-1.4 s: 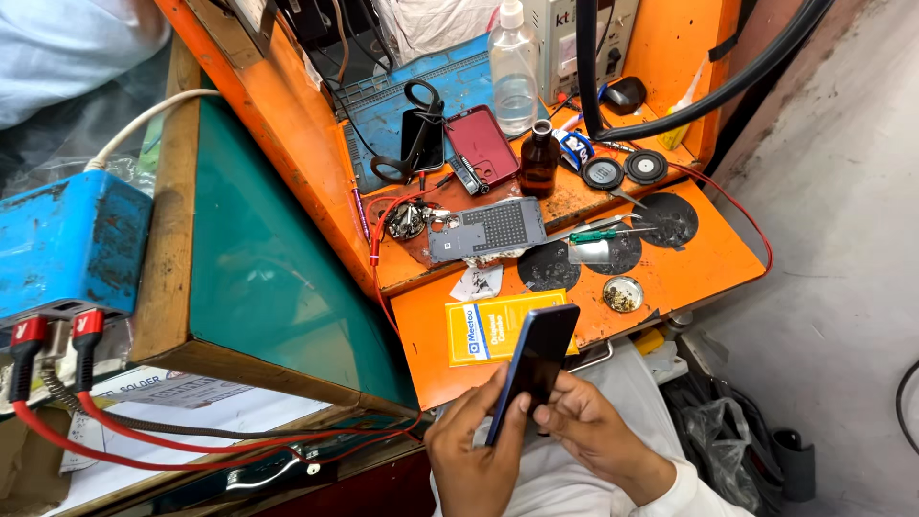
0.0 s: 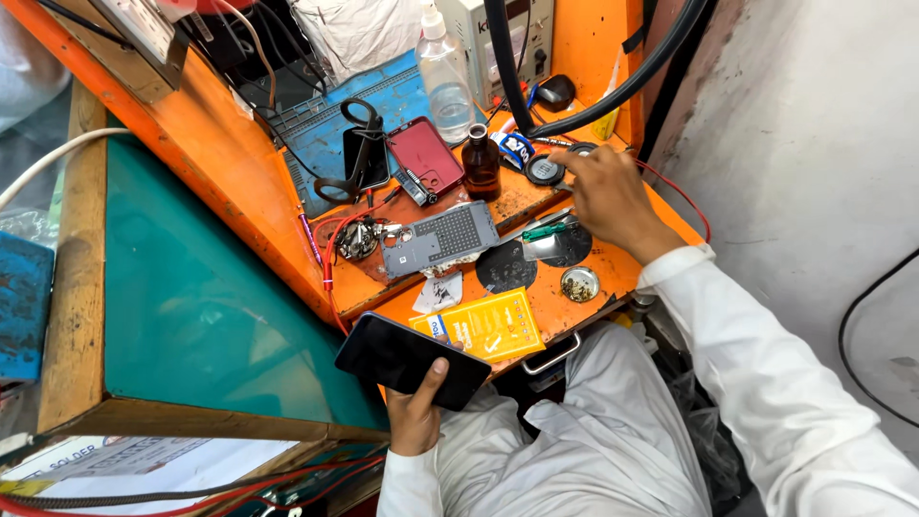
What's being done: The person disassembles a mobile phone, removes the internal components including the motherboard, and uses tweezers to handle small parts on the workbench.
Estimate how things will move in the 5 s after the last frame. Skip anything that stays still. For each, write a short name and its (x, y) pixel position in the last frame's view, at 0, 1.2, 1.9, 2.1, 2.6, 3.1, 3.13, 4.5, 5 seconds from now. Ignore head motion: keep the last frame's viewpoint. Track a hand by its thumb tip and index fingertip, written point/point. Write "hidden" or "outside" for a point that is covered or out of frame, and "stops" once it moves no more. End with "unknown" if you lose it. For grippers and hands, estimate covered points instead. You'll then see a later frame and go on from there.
thin metal SIM ejector pin: hidden hidden hidden hidden hidden (459, 367) (458, 368) (460, 368) (475, 321)
left hand: (442, 364)/(429, 339) (450, 362)/(448, 340) (447, 362)/(445, 340) (445, 361)/(445, 341) (440, 362)/(439, 339) (427, 384)/(424, 359) (427, 385)/(425, 359) (436, 373)/(427, 349) (429, 364)/(409, 337)
right hand: (580, 179)/(559, 158) (496, 289)/(480, 285) (494, 291)/(490, 286) (485, 298)/(488, 288) (479, 312)/(488, 300) (485, 384)/(475, 361) (483, 382)/(473, 364) (474, 383)/(467, 373) (482, 350)/(482, 341)

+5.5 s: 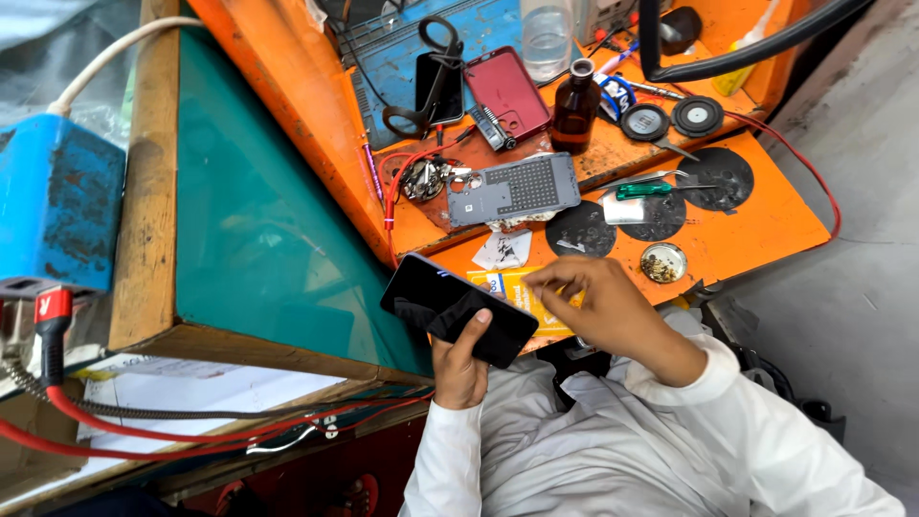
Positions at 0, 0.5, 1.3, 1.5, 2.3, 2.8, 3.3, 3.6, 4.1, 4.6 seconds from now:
smartphone with black screen: (458, 310) (468, 306) (467, 307) (468, 307) (467, 306) (467, 310) (483, 305) (476, 316) (483, 321) (487, 323)
small SIM card tray: hidden hidden (525, 314) (525, 308) (523, 236) (522, 189) stops
left hand: (484, 316)/(474, 292) (496, 314)/(485, 289) (494, 314)/(487, 289) (493, 313)/(484, 288) (491, 310)/(480, 289) (492, 311)/(480, 292) (483, 306)/(458, 265) (497, 317)/(455, 272) (505, 326)/(459, 274) (511, 327)/(471, 272)
right hand: (545, 287)/(537, 276) (538, 330)/(525, 315) (538, 320)/(523, 314) (540, 313)/(523, 309) (539, 277)/(528, 278) (547, 178)/(541, 152) (563, 345)/(552, 298) (539, 376)/(510, 331) (544, 382)/(518, 339) (539, 378)/(518, 336)

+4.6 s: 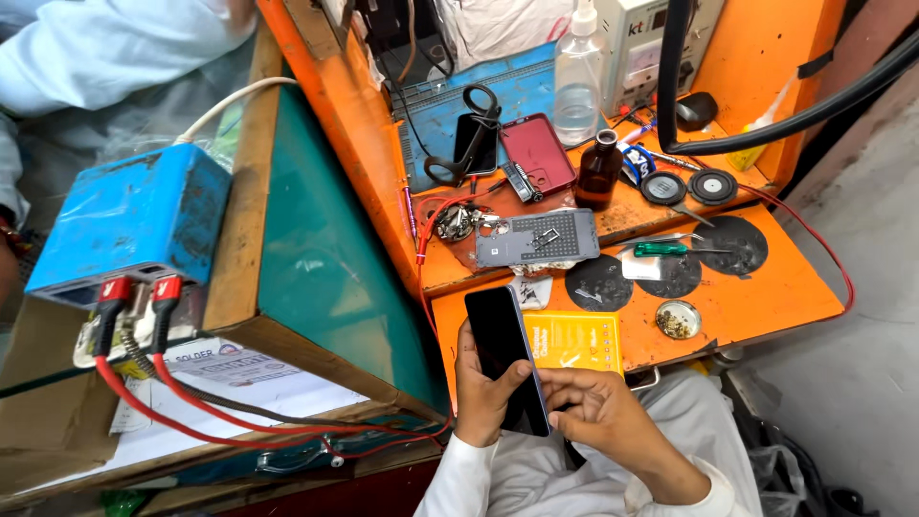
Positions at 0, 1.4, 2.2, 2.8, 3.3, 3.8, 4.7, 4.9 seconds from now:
smartphone with black screen: (505, 360) (506, 362) (595, 435) (557, 401) (559, 411) (571, 430) (539, 353) (536, 358)
left hand: (529, 363)/(493, 311) (530, 371)/(491, 314) (579, 491)/(626, 388) (553, 453)/(563, 348) (549, 460)/(571, 368) (557, 472)/(585, 390) (579, 374)/(519, 319) (583, 382)/(507, 319)
right hand: (553, 420)/(535, 377) (552, 414)/(538, 350) (623, 399)/(598, 361) (634, 427)/(617, 384) (634, 445)/(622, 415) (655, 469)/(616, 409) (582, 435)/(591, 416) (589, 442)/(594, 419)

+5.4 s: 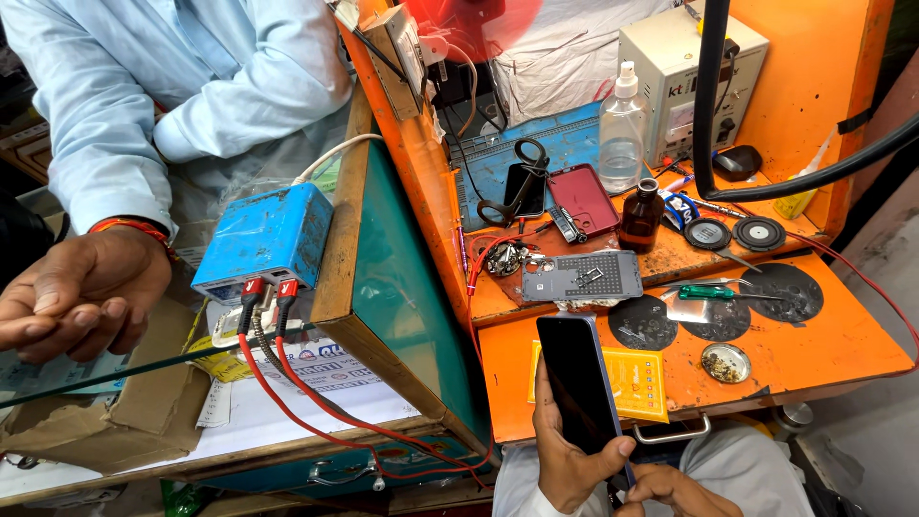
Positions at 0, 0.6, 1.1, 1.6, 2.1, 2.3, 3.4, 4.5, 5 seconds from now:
smartphone with black screen: (582, 395) (602, 411) (599, 411) (610, 430) (606, 448) (610, 444) (556, 426) (574, 433) (584, 438)
blue-edged phone midframe: hidden hidden hidden hidden hidden hidden (573, 426) (604, 444) (549, 453)
left hand: (629, 441)/(550, 352) (634, 486)/(585, 350) (609, 466)/(580, 359) (632, 507)/(582, 379) (594, 505)/(601, 395) (587, 497)/(601, 391) (529, 419)/(594, 389) (536, 420)/(587, 410) (564, 442)/(611, 405)
right hand: (638, 494)/(639, 488) (620, 500)/(640, 500) (621, 471)/(650, 381) (657, 436)/(660, 402) (679, 470)/(682, 457) (680, 471)/(673, 438) outside/(593, 515) (622, 427)/(617, 417) outside/(567, 462)

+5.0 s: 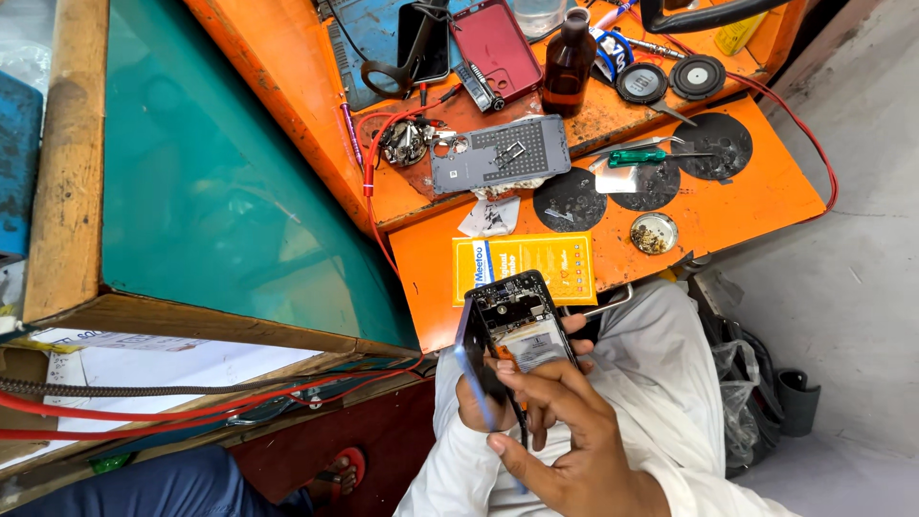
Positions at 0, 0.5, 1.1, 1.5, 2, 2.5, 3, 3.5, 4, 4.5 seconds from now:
smartphone with black screen: (523, 345) (526, 337) (523, 329) (518, 328) (503, 329) (505, 340) (504, 345) (507, 349) (517, 352) (518, 357)
blue-edged phone midframe: (484, 366) (468, 379) (460, 372) (452, 360) (431, 369) (430, 383) (432, 384) (435, 390) (443, 394) (439, 384)
left hand: (501, 355)/(552, 302) (507, 359)/(520, 321) (503, 351)/(508, 312) (491, 343)/(514, 299) (468, 351)/(519, 285) (468, 347)/(518, 290) (473, 346)/(512, 292) (475, 357)/(524, 299) (489, 367)/(533, 303) (482, 354)/(539, 309)
right hand: (495, 446)/(504, 374) (510, 414)/(553, 291) (550, 342)/(532, 276) (586, 298)/(537, 279) (595, 361)/(590, 329) (582, 392)/(577, 368) (584, 424)/(565, 398) (588, 436)/(567, 405) (589, 447)/(577, 413) (577, 423)/(557, 400)

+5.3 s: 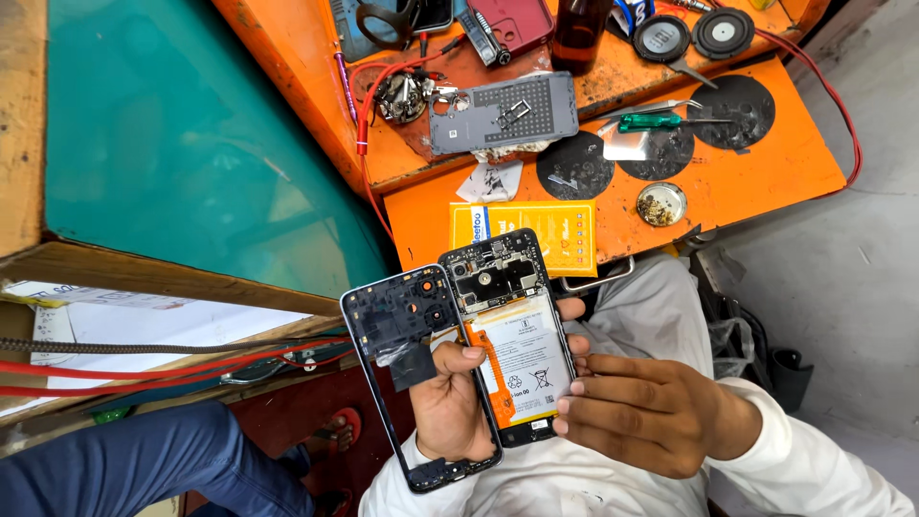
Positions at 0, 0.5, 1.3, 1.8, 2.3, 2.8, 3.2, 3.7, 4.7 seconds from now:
smartphone with black screen: (510, 336) (514, 316) (507, 319) (501, 328) (518, 345) (517, 349) (521, 348) (525, 354) (536, 365)
blue-edged phone midframe: (421, 378) (439, 362) (490, 153) (485, 133) stops
left hand: (468, 349)/(544, 295) (486, 324)/(526, 262) (459, 303)/(529, 273) (455, 318)/(523, 281) (473, 335)/(543, 316) (477, 346)/(540, 319) (482, 335)/(542, 317) (486, 339)/(548, 318) (491, 342)/(575, 327)
right hand: (576, 428)/(561, 416) (508, 453)/(489, 439) (582, 153)/(571, 142) (559, 213)/(558, 181) (547, 309)/(554, 280) (550, 309)/(551, 286) (546, 304)/(555, 276) (553, 311)/(562, 292) (599, 298)/(585, 280)

